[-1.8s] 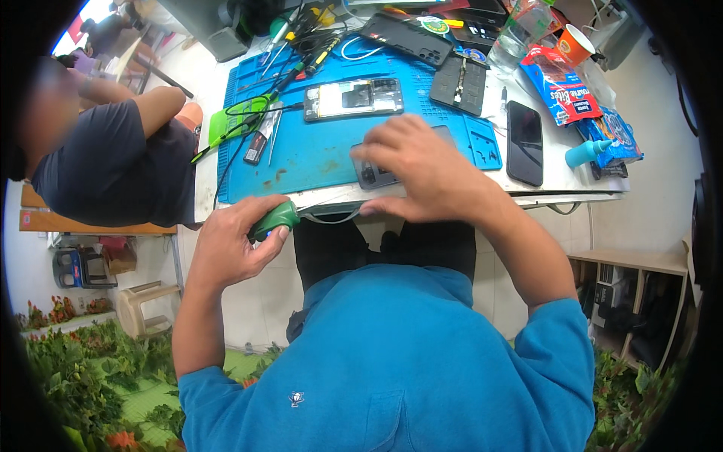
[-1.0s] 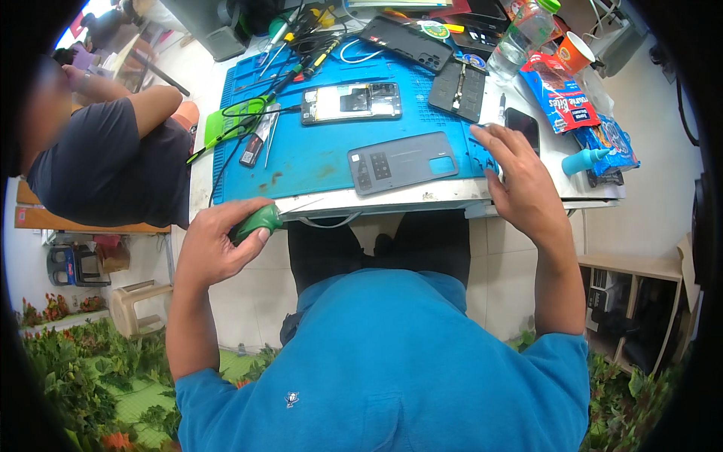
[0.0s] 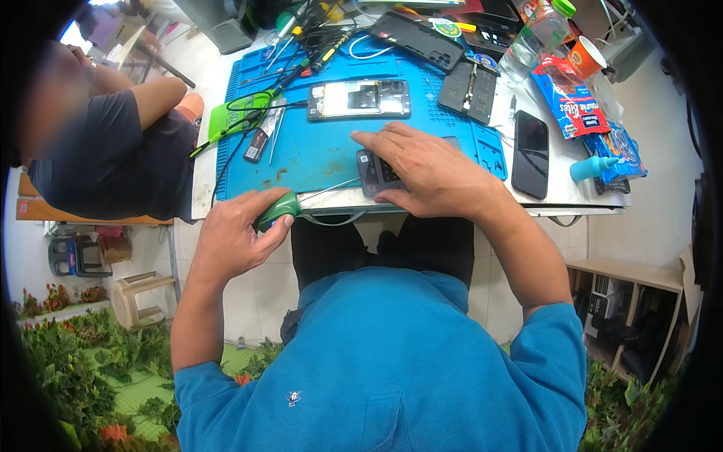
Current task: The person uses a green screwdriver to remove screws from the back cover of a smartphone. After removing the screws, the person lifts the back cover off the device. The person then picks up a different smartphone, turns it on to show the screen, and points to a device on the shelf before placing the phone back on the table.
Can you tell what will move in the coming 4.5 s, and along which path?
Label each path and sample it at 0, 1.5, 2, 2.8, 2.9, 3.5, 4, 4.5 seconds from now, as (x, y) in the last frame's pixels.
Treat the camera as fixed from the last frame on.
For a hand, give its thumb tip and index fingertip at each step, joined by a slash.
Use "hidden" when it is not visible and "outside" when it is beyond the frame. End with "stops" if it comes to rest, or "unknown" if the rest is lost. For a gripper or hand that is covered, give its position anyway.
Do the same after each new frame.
green-handled screwdriver: (282, 208) (234, 95) (252, 58) (252, 42) stops
black smartphone with exposed back: (359, 99) (359, 99) (353, 100) (345, 93) (337, 91) (374, 0) outside outside
gray phone back cover: (390, 169) (416, 157) stops
black charging cable: (276, 106) (276, 106) (276, 106) (276, 106) (276, 106) (276, 106) (347, 66) (361, 55)
left hand: (285, 219)/(284, 192) (245, 110)/(230, 86) (264, 80)/(253, 55) (321, 83)/(317, 48) (335, 100)/(338, 66) (363, 24)/(361, 5) (363, 72)/(360, 69) (372, 65)/(363, 59)
right hand: (384, 195)/(353, 134) (378, 132)/(376, 81) (390, 125)/(384, 82) (373, 101)/(388, 77) (365, 87)/(381, 63) outside outside outside

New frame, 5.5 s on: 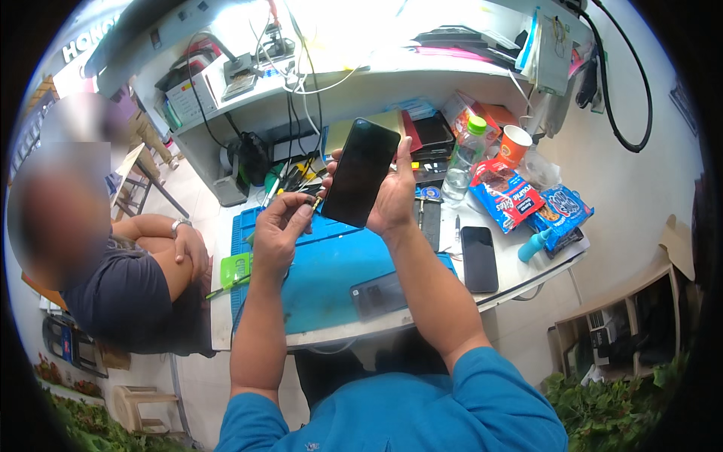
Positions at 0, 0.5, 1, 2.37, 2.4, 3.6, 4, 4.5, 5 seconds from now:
black smartphone with exposed back: (360, 173) (366, 170) (357, 176) (342, 167) (342, 168) (361, 167) (364, 166) stops
black charging cable: (313, 205) (337, 231) (330, 235) (333, 234) (333, 234) (342, 223) (347, 220) stops
left hand: (309, 207)/(314, 202) (330, 229)/(330, 221) (324, 215)/(323, 209) (319, 209)/(326, 202) (320, 209)/(327, 202) (341, 226)/(345, 221) stops
right hand: (414, 139)/(340, 148) (414, 138)/(347, 144) (398, 141)/(339, 146) (374, 161)/(322, 151) (375, 161)/(323, 151) (415, 147)/(343, 144) (415, 147)/(345, 143) (418, 149)/(348, 143) (413, 153)/(350, 146)

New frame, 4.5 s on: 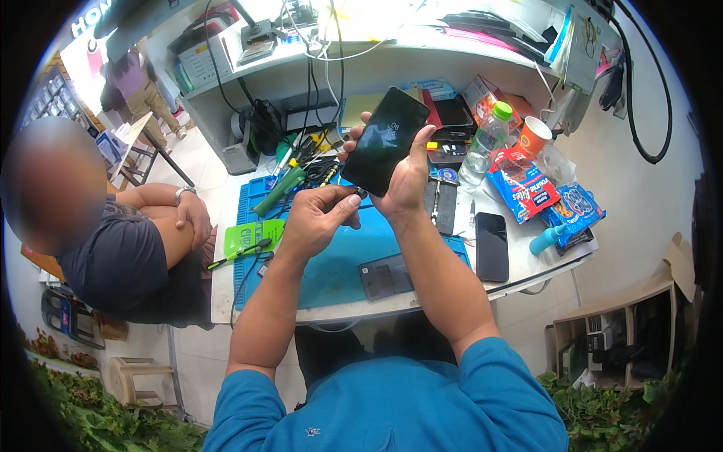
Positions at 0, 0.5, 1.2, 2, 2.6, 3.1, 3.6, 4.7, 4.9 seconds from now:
black smartphone with exposed back: (385, 141) (386, 146) (385, 145) (378, 143) (362, 153) (368, 150) (370, 150) stops
black charging cable: (360, 197) (361, 194) (359, 194) (338, 229) (330, 233) (328, 226) stops
left hand: (356, 198)/(360, 199) (357, 197)/(362, 195) (357, 195)/(360, 196) (360, 207)/(362, 208) (296, 162)/(321, 185) (291, 165)/(316, 182) (304, 171)/(321, 186) (305, 163)/(309, 158) (303, 122)/(278, 83)
right hand: (441, 128)/(369, 115) (435, 132)/(370, 119) (435, 133)/(369, 121) (433, 126)/(351, 120) (404, 127)/(337, 131) (430, 134)/(346, 131) (431, 136)/(350, 132) (425, 139)/(354, 131) (425, 143)/(355, 133)

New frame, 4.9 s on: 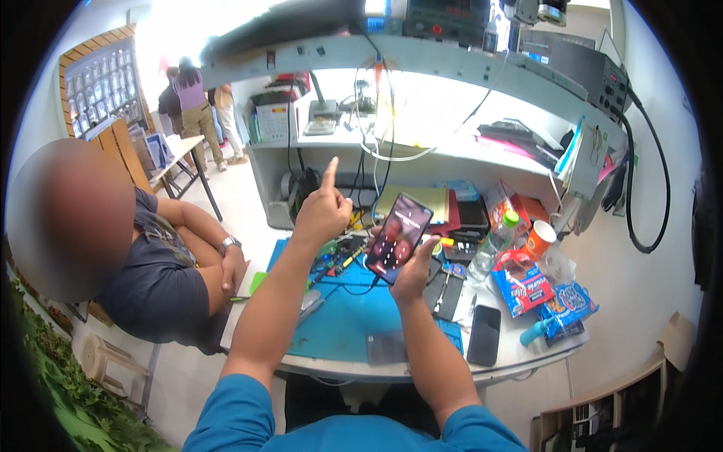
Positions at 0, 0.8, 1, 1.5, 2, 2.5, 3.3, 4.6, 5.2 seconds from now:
left hand: (344, 200)/(331, 160) (337, 164)/(337, 135) (338, 164)/(337, 134) (340, 166)/(338, 128) (339, 167)/(336, 127) (341, 167)/(337, 127) (345, 168)/(339, 130) stops

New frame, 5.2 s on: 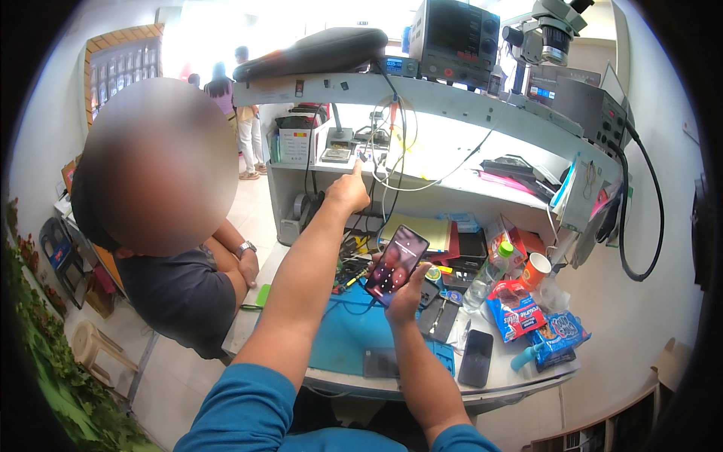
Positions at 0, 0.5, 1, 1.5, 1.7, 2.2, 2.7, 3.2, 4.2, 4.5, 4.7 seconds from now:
left hand: (359, 199)/(353, 160) (357, 198)/(353, 159) (356, 197)/(353, 160) (357, 198)/(353, 159) (358, 198)/(354, 159) (358, 198)/(354, 160) (358, 197)/(355, 159) (357, 197)/(354, 160) (418, 406)/(428, 411) outside outside

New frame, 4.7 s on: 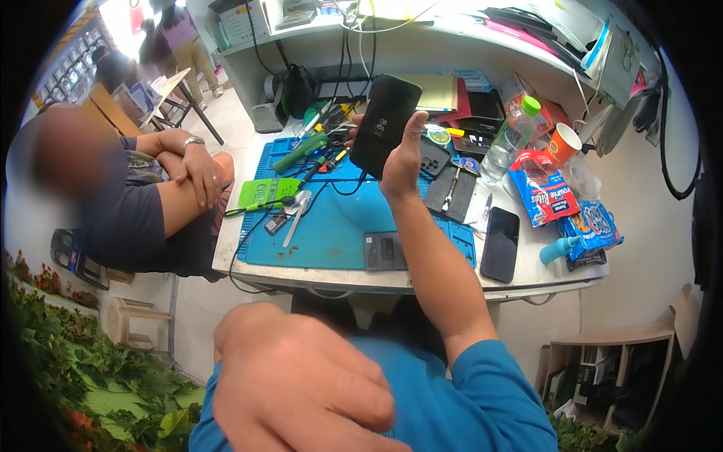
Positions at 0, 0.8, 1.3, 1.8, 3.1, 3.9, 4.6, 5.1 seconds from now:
black charging cable: (338, 190) (354, 184) (351, 187) (349, 190) (354, 185) (337, 190) stops
left hand: outside (373, 174)/(363, 168) (368, 175)/(359, 169) (366, 178)/(358, 172) (365, 185)/(353, 192) (327, 75)/(314, 33) (326, 54)/(327, 17) (326, 55)/(325, 16)
right hand: (431, 114)/(373, 102) (450, 118)/(383, 99) (451, 119)/(380, 100) (449, 119)/(374, 99) (446, 120)/(376, 103) (441, 117)/(379, 104) stops

